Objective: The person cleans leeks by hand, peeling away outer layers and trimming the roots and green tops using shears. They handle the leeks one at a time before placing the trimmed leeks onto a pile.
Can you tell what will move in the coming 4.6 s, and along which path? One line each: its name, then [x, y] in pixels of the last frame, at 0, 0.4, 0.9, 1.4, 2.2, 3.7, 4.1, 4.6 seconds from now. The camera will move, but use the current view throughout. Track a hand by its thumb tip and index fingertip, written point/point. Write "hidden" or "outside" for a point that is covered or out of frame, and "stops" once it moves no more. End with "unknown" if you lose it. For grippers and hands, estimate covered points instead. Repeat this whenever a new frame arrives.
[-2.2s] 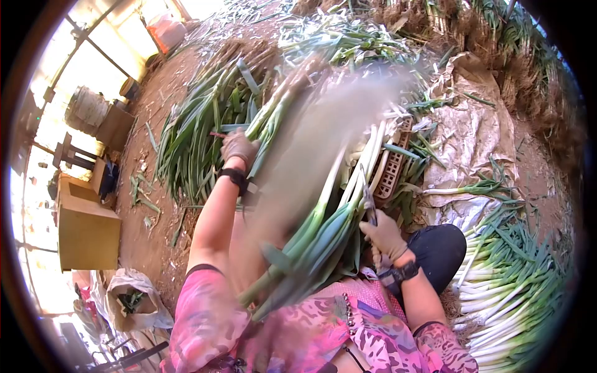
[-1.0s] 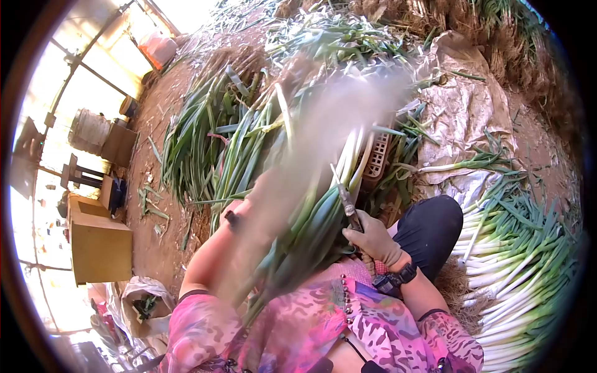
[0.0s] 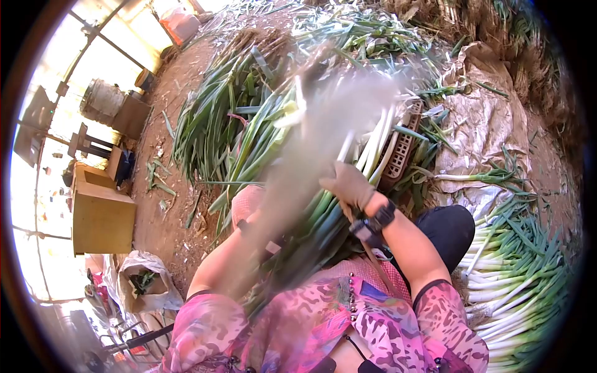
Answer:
metal air peeling gun with hose: [336, 175] [333, 171] [336, 161] [335, 162] [402, 172] stops
leek with roots and green top: [300, 159] [305, 183] [310, 182] [308, 191] hidden hidden hidden hidden
thin peeled leek: hidden hidden hidden hidden hidden [404, 197] [529, 145] [504, 208]
pale leek piece with loose skin: hidden hidden hidden hidden hidden [324, 73] [236, 94] [218, 167]
left hand: [313, 193]/[311, 171] [301, 209]/[302, 190] [309, 217]/[311, 202] [303, 222]/[305, 209] [375, 170]/[357, 156] [319, 99]/[323, 94] [229, 121]/[233, 124] [186, 184]/[196, 178]
right hand: [322, 179]/[332, 174] [324, 184]/[334, 174] [329, 170]/[341, 162] [328, 172]/[337, 163] [362, 160]/[364, 167] [449, 139]/[434, 141] [548, 188]/[549, 180] [463, 184]/[457, 174]

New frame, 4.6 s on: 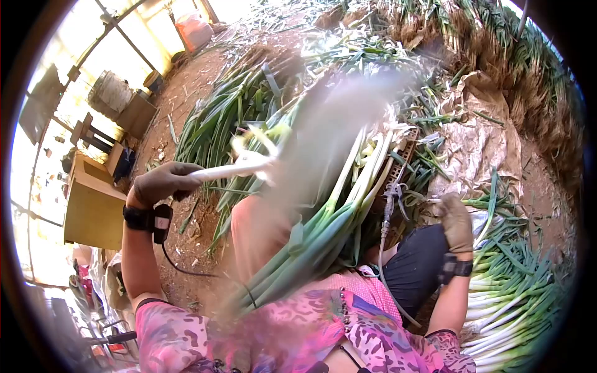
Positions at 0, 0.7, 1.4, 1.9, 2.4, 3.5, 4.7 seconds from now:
thin peeled leek: [487, 222] [470, 191] [470, 191] [470, 191] [470, 191] hidden hidden
pale leek piece with loose skin: [229, 171] [449, 161] [495, 150] hidden hidden hidden hidden
bunch of peeled leeks: hidden hidden hidden [336, 181] [331, 168] [306, 223] [191, 182]
left hand: [198, 182]/[207, 178] [368, 131]/[369, 104] [365, 191]/[348, 176] [333, 190]/[342, 184] [343, 171]/[338, 176] [300, 252]/[294, 226] [197, 160]/[197, 152]
right hand: [451, 203]/[446, 195] [499, 157]/[490, 160] [483, 177]/[485, 178] [360, 165]/[350, 169] [318, 197]/[327, 185] [365, 168]/[366, 154] [382, 188]/[381, 188]

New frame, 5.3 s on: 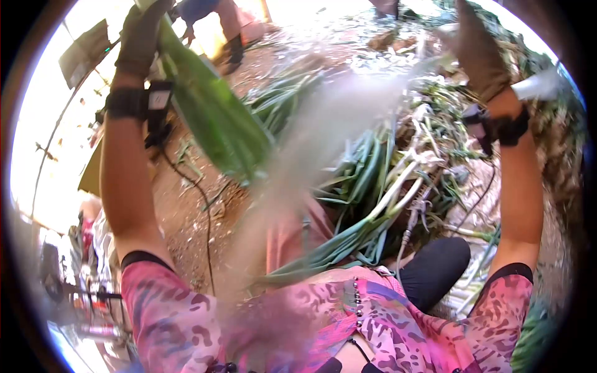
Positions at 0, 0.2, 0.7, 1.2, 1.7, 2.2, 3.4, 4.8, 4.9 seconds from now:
bunch of peeled leeks: [177, 51] [262, 63] [477, 243] [507, 371] [500, 361] hidden hidden hidden hidden
bunch of peeled leeks: [387, 207] [387, 207] [387, 207] [387, 207] [387, 209] [387, 196] [373, 182] [343, 214] [342, 214]
left hand: [173, 1]/[181, 2] [288, 51]/[283, 32] [466, 246]/[491, 236] [458, 230]/[477, 215] [387, 224]/[380, 215] [393, 209]/[393, 212] [389, 188]/[389, 183] [337, 226]/[337, 209] [338, 227]/[337, 212]
right hand: [435, 26]/outside [412, 137]/[403, 98] [486, 261]/[504, 238] [499, 369]/outside [504, 356]/[508, 371] [420, 218]/[419, 210] [358, 209]/[362, 201] [456, 158]/[453, 165] [457, 159]/[455, 159]

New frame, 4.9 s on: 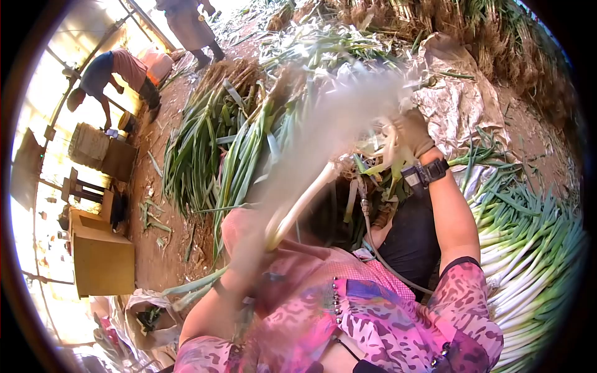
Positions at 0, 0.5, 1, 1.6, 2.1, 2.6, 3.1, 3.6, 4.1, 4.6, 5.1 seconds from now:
bunch of peeled leeks: [276, 233] [279, 238] [277, 234] [287, 241] [290, 239] [286, 243] [267, 230] [239, 222] [257, 222] [284, 199] [331, 192]
torn outer leek leaves: [384, 157] [376, 165] [362, 187] [387, 158] [382, 150] [369, 171] [460, 144] [458, 172] [484, 234] hidden hidden
left hand: [278, 247]/[271, 232] [280, 254]/[276, 235] [282, 256]/[281, 239] [292, 267]/[295, 243] [299, 262]/[299, 237] [292, 269]/[295, 247] [273, 254]/[270, 242] [247, 245]/[246, 230] [257, 234]/[258, 225] [282, 206]/[282, 196] [340, 212]/[338, 195]
right hand: [383, 109]/[383, 109] [386, 107]/[388, 106] [342, 172]/[337, 164] [378, 116]/[378, 114] [388, 110]/[390, 112] [357, 134]/[357, 132] [489, 158]/[494, 155] [501, 192]/[502, 192] [499, 204]/[508, 201] [287, 148]/[291, 144] [361, 87]/[352, 67]

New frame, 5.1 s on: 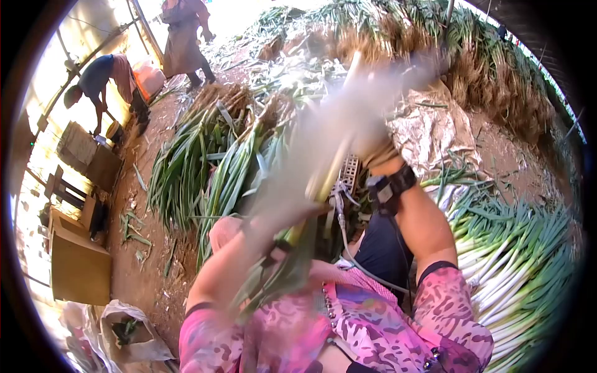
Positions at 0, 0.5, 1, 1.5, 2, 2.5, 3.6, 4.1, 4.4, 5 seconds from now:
metal air peeling gun with hose: [339, 194] [339, 194] [339, 194] [339, 194] [339, 194] [339, 194] [338, 189] [338, 193] [341, 200] [345, 206]
bunch of peeled leeks: [317, 191] [410, 169] [557, 275] [533, 306] [530, 306] [526, 285] hidden hidden hidden hidden
leek with roots and green top: hidden hidden hidden hidden hidden hidden [250, 143] [256, 135] [270, 166] [302, 200]
left hand: [325, 206]/[323, 194] [404, 203]/[409, 183] [410, 175]/[420, 145] [346, 221]/[343, 219] [337, 229]/[336, 233] [340, 203]/[348, 211] [254, 149]/[243, 147] [259, 142]/[249, 140] [301, 176]/[288, 168] [313, 183]/[302, 179]
right hand: [344, 104]/[338, 91] [428, 168]/[427, 160] [544, 285]/[552, 287] [526, 303]/[531, 309] [542, 287]/[548, 293] [536, 289]/[537, 293] [333, 200]/[343, 194] [335, 207]/[349, 197] [336, 215]/[353, 201] [346, 222]/[358, 205]

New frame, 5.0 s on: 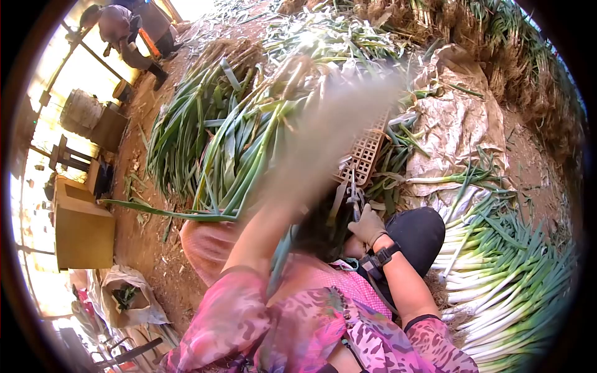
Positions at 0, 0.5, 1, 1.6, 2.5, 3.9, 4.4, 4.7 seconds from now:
metal air peeling gun with hose: [355, 200] [351, 223] [350, 208] [356, 178] [354, 193] [348, 203] [351, 190] [361, 158]
leek with roots and green top: [303, 191] [337, 193] [330, 193] [333, 187] [330, 191] [330, 196] [335, 189] [338, 185]
left hand: [320, 173]/[307, 165] [340, 198]/[333, 193] [333, 191]/[319, 175] [326, 179]/[332, 185] [315, 172]/[304, 164] [335, 186]/[325, 189] [338, 185]/[336, 192] [340, 188]/[337, 194]
right hand: [352, 224]/[370, 203] [350, 247]/[358, 230] [342, 233]/[354, 220] [347, 189]/[357, 185] [344, 213]/[355, 207] [340, 220]/[352, 214] [345, 202]/[357, 198] [352, 159]/[364, 159]

